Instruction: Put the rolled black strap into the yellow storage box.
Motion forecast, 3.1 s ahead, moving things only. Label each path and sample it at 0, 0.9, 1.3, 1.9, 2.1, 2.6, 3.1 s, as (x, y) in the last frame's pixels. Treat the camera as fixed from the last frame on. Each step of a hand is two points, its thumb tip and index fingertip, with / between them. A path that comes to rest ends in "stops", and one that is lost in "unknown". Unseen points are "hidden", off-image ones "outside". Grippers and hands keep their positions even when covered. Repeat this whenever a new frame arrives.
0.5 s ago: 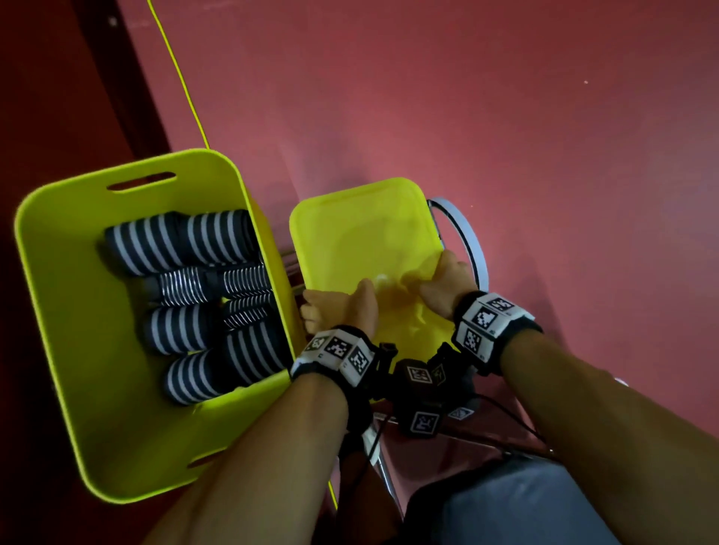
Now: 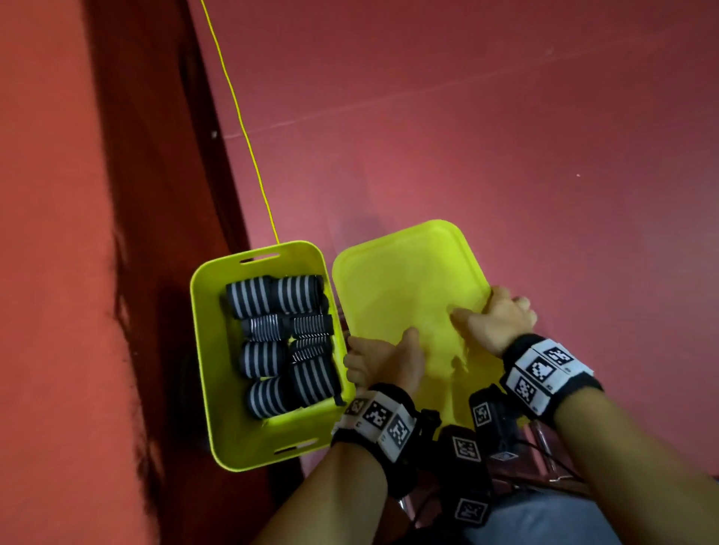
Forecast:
yellow plastic box lid: (422, 328) (266, 343) (275, 346) (273, 344) (277, 347) stops
left hand: (410, 322)/(354, 342) (227, 349)/(185, 352) (239, 352)/(197, 349) (246, 328)/(204, 284) (266, 348)/(226, 297) (287, 399)/(249, 344) (283, 412)/(246, 341)
right hand: (453, 304)/(492, 289) (289, 336)/(332, 314) (301, 335)/(340, 320) (280, 339)/(294, 267) (277, 363)/(282, 287) (267, 400)/(285, 342) (293, 412)/(283, 335)

